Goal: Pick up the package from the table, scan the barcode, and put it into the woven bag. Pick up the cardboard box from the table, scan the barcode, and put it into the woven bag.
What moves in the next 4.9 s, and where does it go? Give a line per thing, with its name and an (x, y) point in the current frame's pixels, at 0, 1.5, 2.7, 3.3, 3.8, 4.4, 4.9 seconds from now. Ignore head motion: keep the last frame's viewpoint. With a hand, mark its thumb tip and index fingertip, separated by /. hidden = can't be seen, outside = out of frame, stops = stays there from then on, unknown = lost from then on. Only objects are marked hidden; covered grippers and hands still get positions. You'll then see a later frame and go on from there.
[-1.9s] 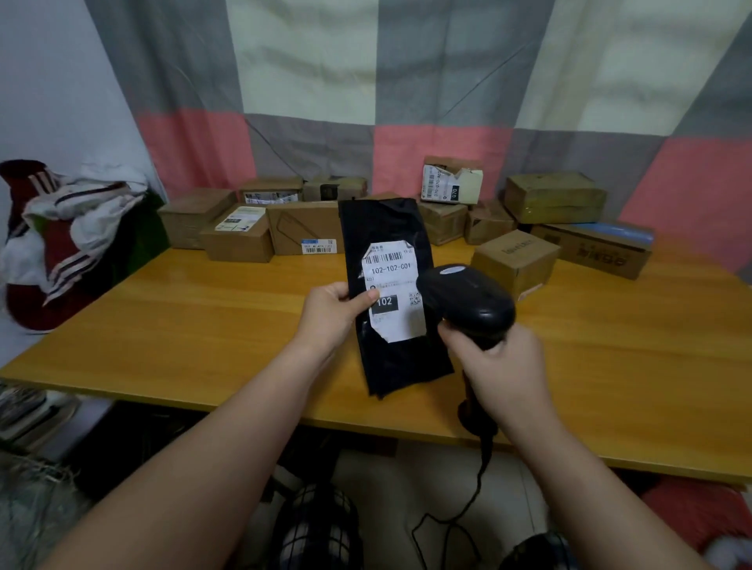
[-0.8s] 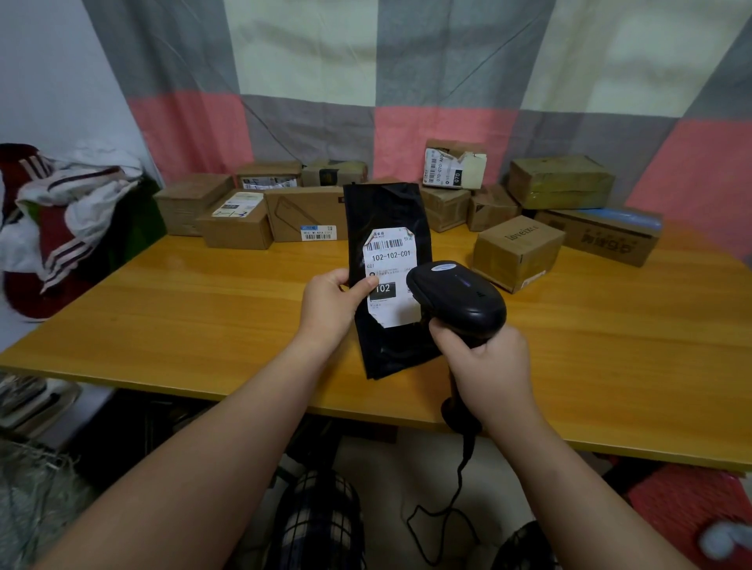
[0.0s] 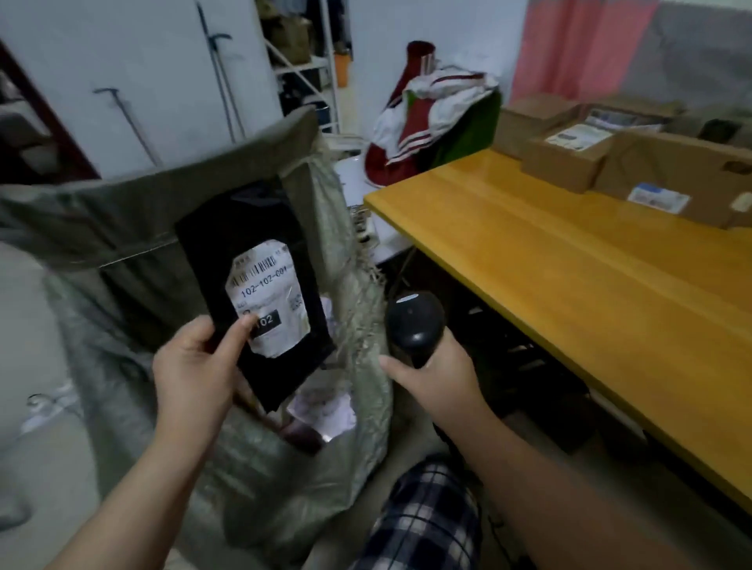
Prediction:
black barcode scanner: (416, 329) (365, 450) (336, 302) (412, 353) (636, 308) outside outside
black plastic mailer package: (259, 291) (328, 388) hidden hidden hidden hidden hidden
flat cardboard box with blue-white label: (679, 179) (679, 179) (679, 179) (679, 179) (679, 179) (681, 177) (679, 255)
large grey-green woven bag: (211, 341) (211, 341) (199, 351) (199, 364) (346, 298) stops
left hand: (248, 313)/(249, 327) (313, 380)/(311, 368) (281, 340)/(300, 336) (325, 392)/(336, 375) (521, 314)/(511, 290) (641, 171)/(661, 110) (655, 208)/(646, 206)
right hand: (378, 357)/(404, 327) (377, 452)/(366, 420) (344, 336)/(351, 299) (401, 381)/(427, 349) (602, 307)/(614, 304) outside outside

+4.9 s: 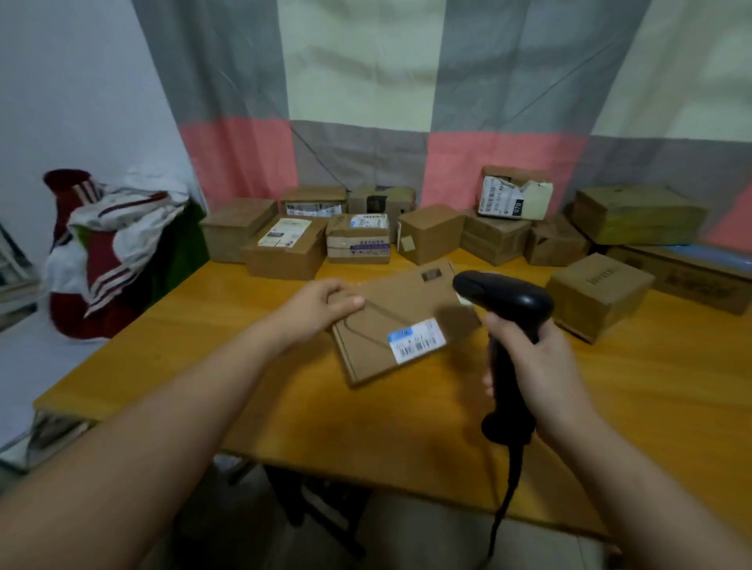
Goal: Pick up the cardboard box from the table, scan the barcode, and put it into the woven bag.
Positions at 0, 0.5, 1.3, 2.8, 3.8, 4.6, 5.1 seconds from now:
black barcode scanner: (511, 311) (541, 473) (562, 538) (138, 569) (369, 243) (440, 361) (537, 406)
flat cardboard box with blue-white label: (402, 320) (410, 377) (418, 370) outside stops
cardboard box with label marked 2-1-3: (286, 246) (286, 246) (286, 246) (286, 246) (291, 243) (351, 373) (434, 391)
left hand: (365, 296)/(360, 292) (405, 469)/(363, 374) (386, 466)/(379, 371) outside (312, 256)/(271, 229) (391, 430)/(337, 363) (415, 414)/(380, 398)
right hand: (482, 317)/(488, 313) (511, 499)/(528, 499) (528, 564)/outside outside (351, 251)/(359, 256) (409, 372)/(412, 378) (499, 406)/(504, 404)

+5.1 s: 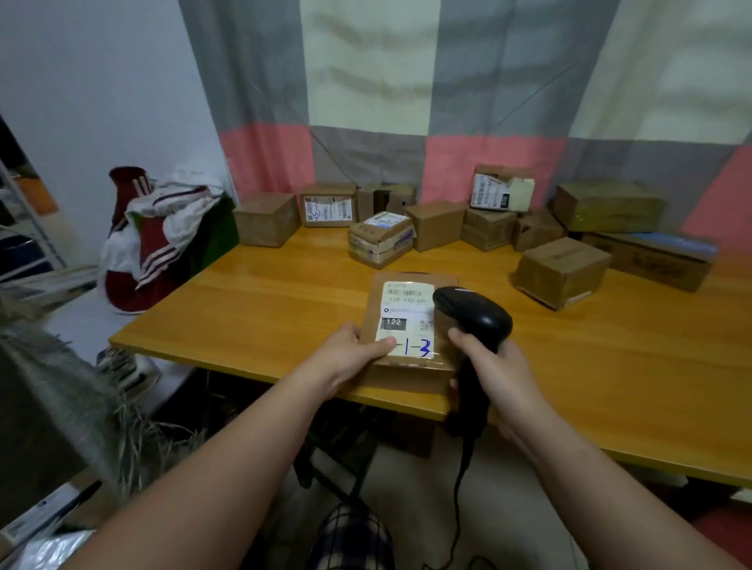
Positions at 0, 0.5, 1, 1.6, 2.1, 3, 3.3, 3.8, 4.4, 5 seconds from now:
black barcode scanner: (477, 323) (477, 320) (463, 339) (456, 343) (290, 374) (276, 425) (313, 400) (429, 271) (450, 258) (481, 297)
cardboard box with label marked 2-1-3: (411, 327) (402, 307) (394, 300) (392, 299) (181, 388) (115, 566) outside stops
small taped cardboard box marked 2-3-3: (381, 239) (381, 239) (381, 239) (381, 239) (381, 239) (381, 239) (381, 239) (381, 239) (389, 252) (410, 336)
left hand: (395, 342)/(371, 336) (393, 342)/(352, 310) (394, 330)/(353, 313) (395, 327)/(354, 314) (172, 428)/(104, 412) outside/(67, 528) (161, 431)/(156, 407) (375, 273)/(369, 256) (388, 265)/(375, 240) (366, 317)/(400, 296)
right hand: (450, 323)/(454, 324) (449, 332)/(473, 307) (433, 350)/(438, 339) (425, 358)/(432, 343) (264, 410)/(272, 391) (269, 477)/(274, 433) (295, 431)/(307, 405) (407, 283)/(417, 287) (430, 266)/(438, 267) (450, 312)/(455, 305)

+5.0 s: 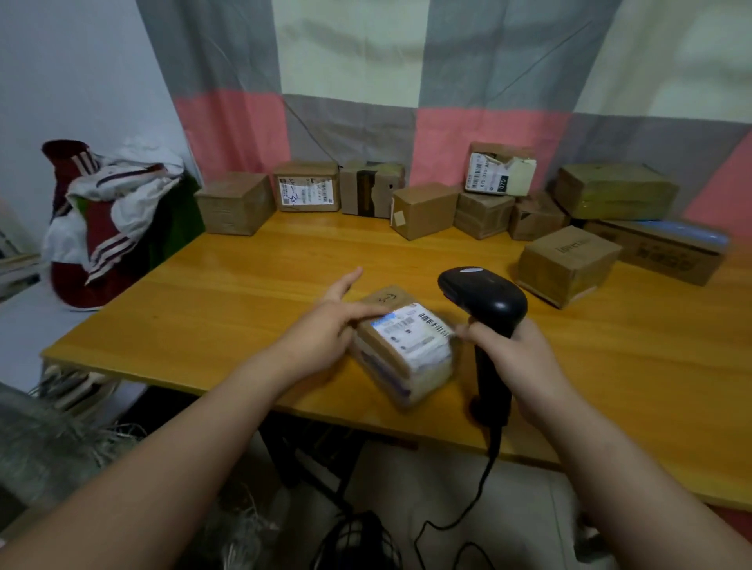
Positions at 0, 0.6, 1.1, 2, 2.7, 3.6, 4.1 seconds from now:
black barcode scanner: (489, 306) (473, 341) (484, 388) (438, 391) (189, 514) (317, 386) (335, 224)
small taped cardboard box marked 2-3-3: (403, 346) (415, 333) (387, 310) (372, 315) outside outside hidden
left hand: (351, 326)/(391, 301) (400, 364)/(376, 308) (392, 359)/(345, 285) (385, 366)/(327, 290) outside (197, 423)/(174, 380) (270, 247)/(246, 224)
right hand: (452, 324)/(457, 316) (440, 362)/(451, 328) (446, 404)/(459, 390) (403, 416)/(418, 392) outside/(205, 500) (285, 417)/(302, 408) (309, 230)/(320, 242)

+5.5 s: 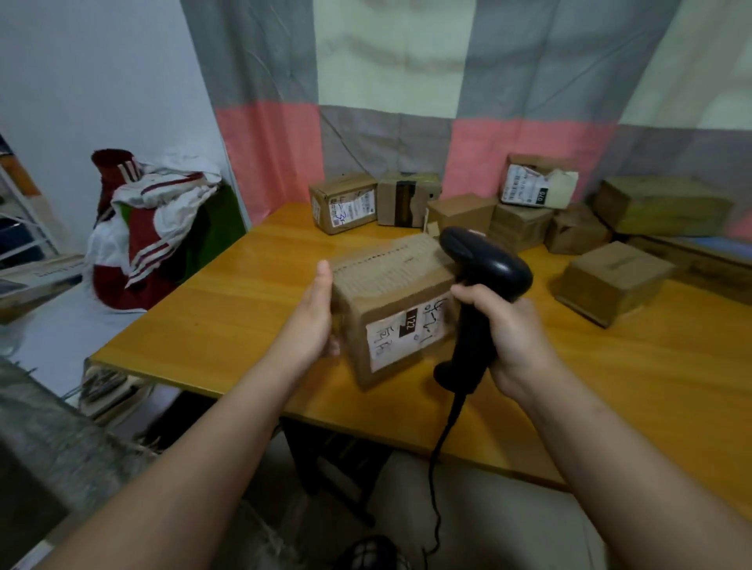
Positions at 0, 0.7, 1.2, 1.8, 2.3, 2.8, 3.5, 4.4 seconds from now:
black barcode scanner: (485, 276) (549, 330) (604, 339) (530, 375) (532, 381) (426, 403) (207, 531) (229, 495)
cardboard box with label marked 4-2-1: (394, 306) (451, 364) (463, 319) (412, 319) (407, 319) (360, 343) outside outside
large grey-green woven bag: (71, 482) (71, 482) (71, 482) (71, 482) (71, 482) (71, 482) (71, 482) outside
left hand: (321, 259)/(343, 278) (436, 391)/(417, 307) (459, 354)/(419, 270) (425, 357)/(358, 314) (418, 355)/(353, 317) (373, 409)/(292, 342) outside outside/(133, 530)
right hand: (451, 288)/(452, 275) (513, 338)/(522, 326) (555, 344)/(579, 325) (494, 392)/(495, 374) (496, 396)/(495, 398) (391, 443)/(412, 405) outside/(215, 521) (216, 553)/(223, 538)

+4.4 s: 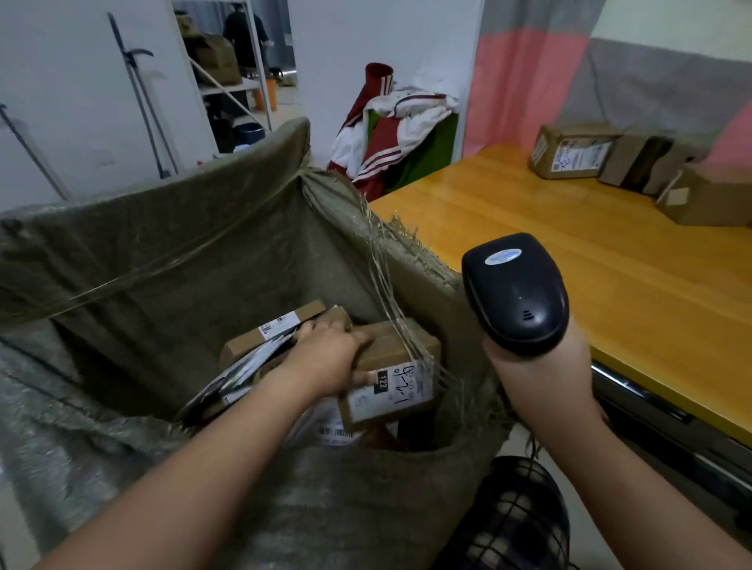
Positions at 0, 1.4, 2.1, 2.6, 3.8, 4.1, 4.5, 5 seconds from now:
black barcode scanner: (516, 296) (673, 155) outside outside outside outside outside outside
cardboard box with label marked 4-3 in blue: (573, 152) (583, 145) (647, 160) (703, 211) (676, 245) (673, 243) (667, 242) (659, 240)
large grey-green woven bag: (241, 364) hidden (307, 288) stops
left hand: (378, 372)/(375, 325) (579, 150)/(572, 118) (632, 175)/(604, 158) (669, 229)/(638, 186) (659, 270)/(628, 205) (658, 269)/(623, 206) (659, 262)/(606, 210) (658, 251)/(591, 209)
right hand: (486, 334)/(508, 320) (646, 162)/(654, 163) (678, 175)/(713, 159) outside outside outside outside outside

